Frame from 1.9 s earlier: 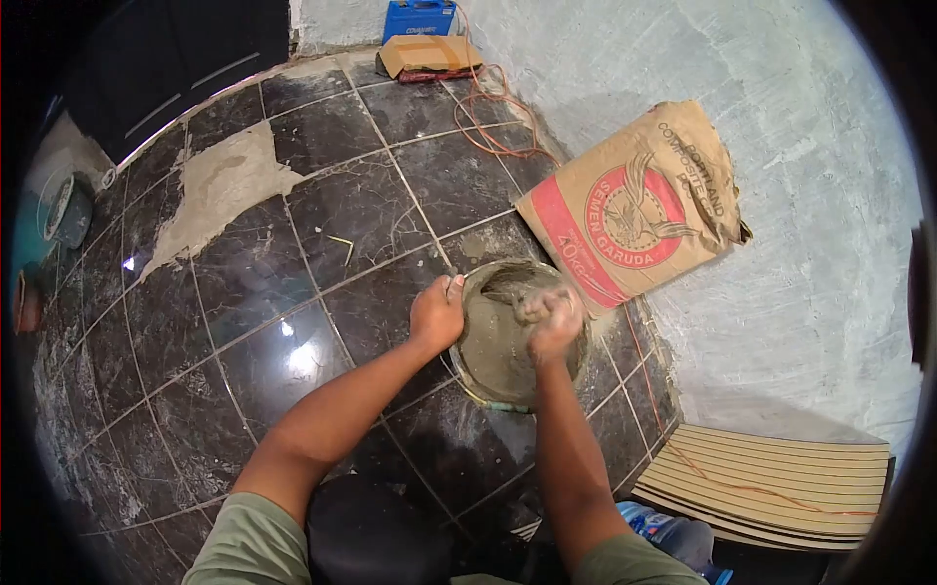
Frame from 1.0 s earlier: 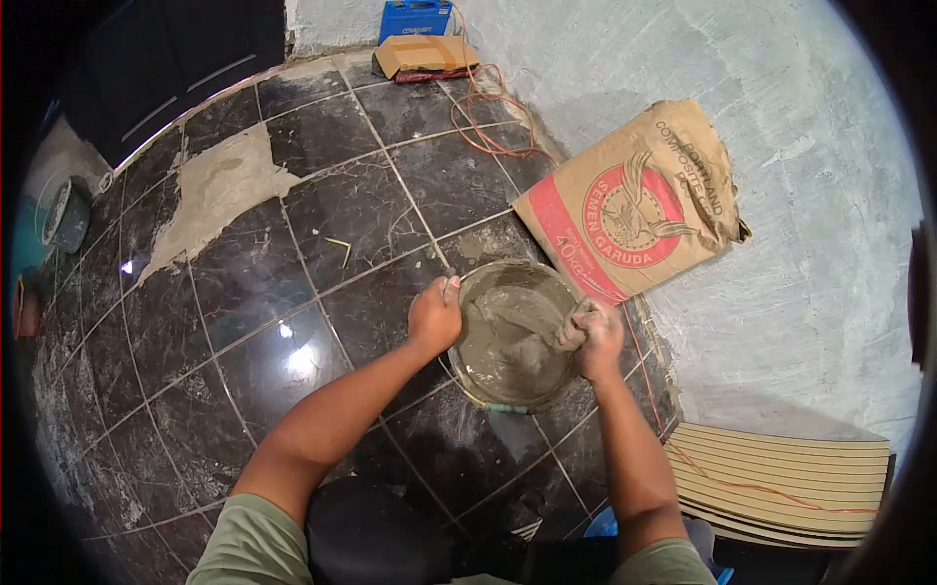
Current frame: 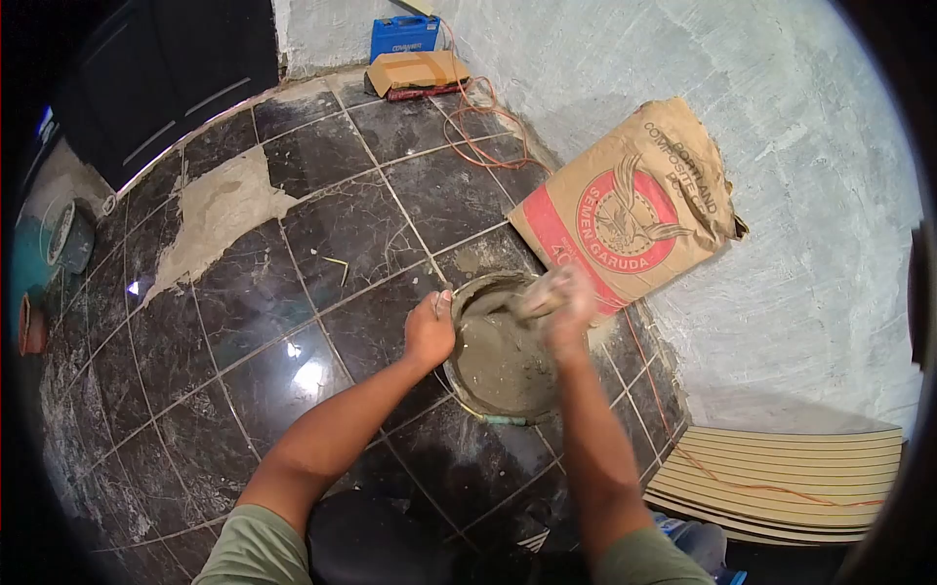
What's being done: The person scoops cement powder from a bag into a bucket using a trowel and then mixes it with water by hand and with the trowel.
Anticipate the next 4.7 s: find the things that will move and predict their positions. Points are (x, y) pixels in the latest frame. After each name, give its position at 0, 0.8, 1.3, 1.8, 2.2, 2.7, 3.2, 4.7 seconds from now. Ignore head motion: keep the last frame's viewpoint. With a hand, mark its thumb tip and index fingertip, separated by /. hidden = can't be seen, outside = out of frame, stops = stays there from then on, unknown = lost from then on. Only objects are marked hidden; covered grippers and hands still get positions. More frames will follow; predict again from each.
cement trowel with wooden handle: (521, 304) (564, 360) (559, 300) (572, 358) (543, 309) (568, 394) (532, 379) (563, 365)
left hand: (445, 291)/(442, 305) (446, 293)/(445, 304) (447, 292)/(443, 305) (448, 292)/(445, 301) (459, 297)/(449, 310) (464, 300)/(450, 309) (451, 291)/(446, 307) (455, 291)/(446, 307)
right hand: (562, 279)/(559, 285) (604, 333)/(593, 339) (623, 275)/(618, 275) (637, 317)/(624, 323) (569, 277)/(562, 282) (648, 395)/(635, 395) (581, 347)/(572, 353) (600, 330)/(593, 337)

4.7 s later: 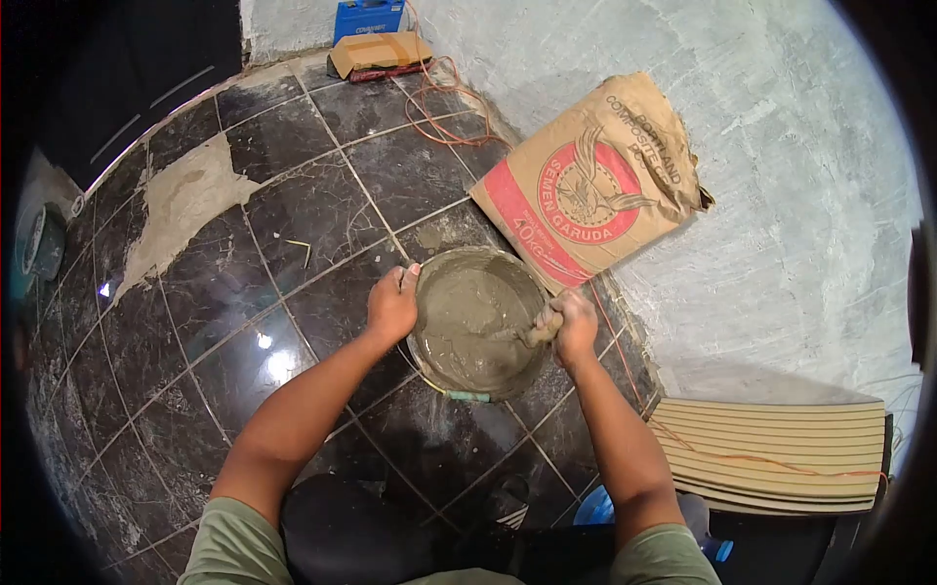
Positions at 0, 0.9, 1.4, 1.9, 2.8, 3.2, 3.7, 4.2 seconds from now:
cement trowel with wooden handle: (527, 335) (531, 298) (473, 323) (521, 278) (487, 285) (503, 289) (516, 361) (496, 277)
left hand: (415, 264)/(407, 281) (413, 267)/(407, 276) (411, 264)/(409, 278) (413, 266)/(411, 278) (411, 266)/(406, 279) (305, 375)/(297, 383) outside outside
right hand: (563, 298)/(556, 305) (592, 253)/(589, 254) (509, 303)/(503, 310) (575, 237)/(569, 238) (503, 254)/(499, 262) (525, 298)/(534, 296) (530, 392)/(541, 389) (518, 278)/(519, 279)

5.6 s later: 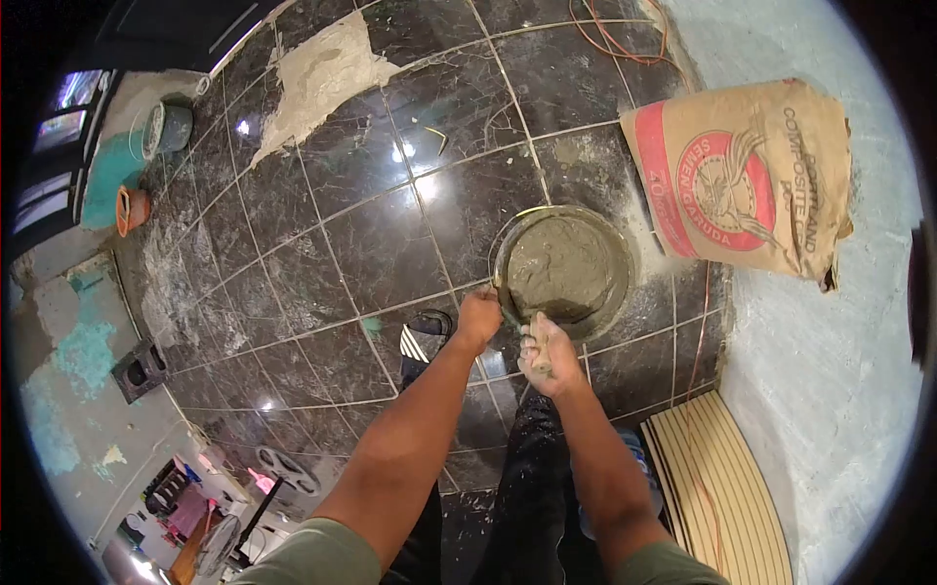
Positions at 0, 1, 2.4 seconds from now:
cement trowel with wooden handle: (539, 313) (592, 279) (580, 322)
left hand: (494, 293)/(493, 295) (471, 418)/(472, 408) (445, 421)/(449, 419)
right hand: (543, 314)/(527, 329) (595, 311)/(604, 298) (599, 385)/(595, 366)

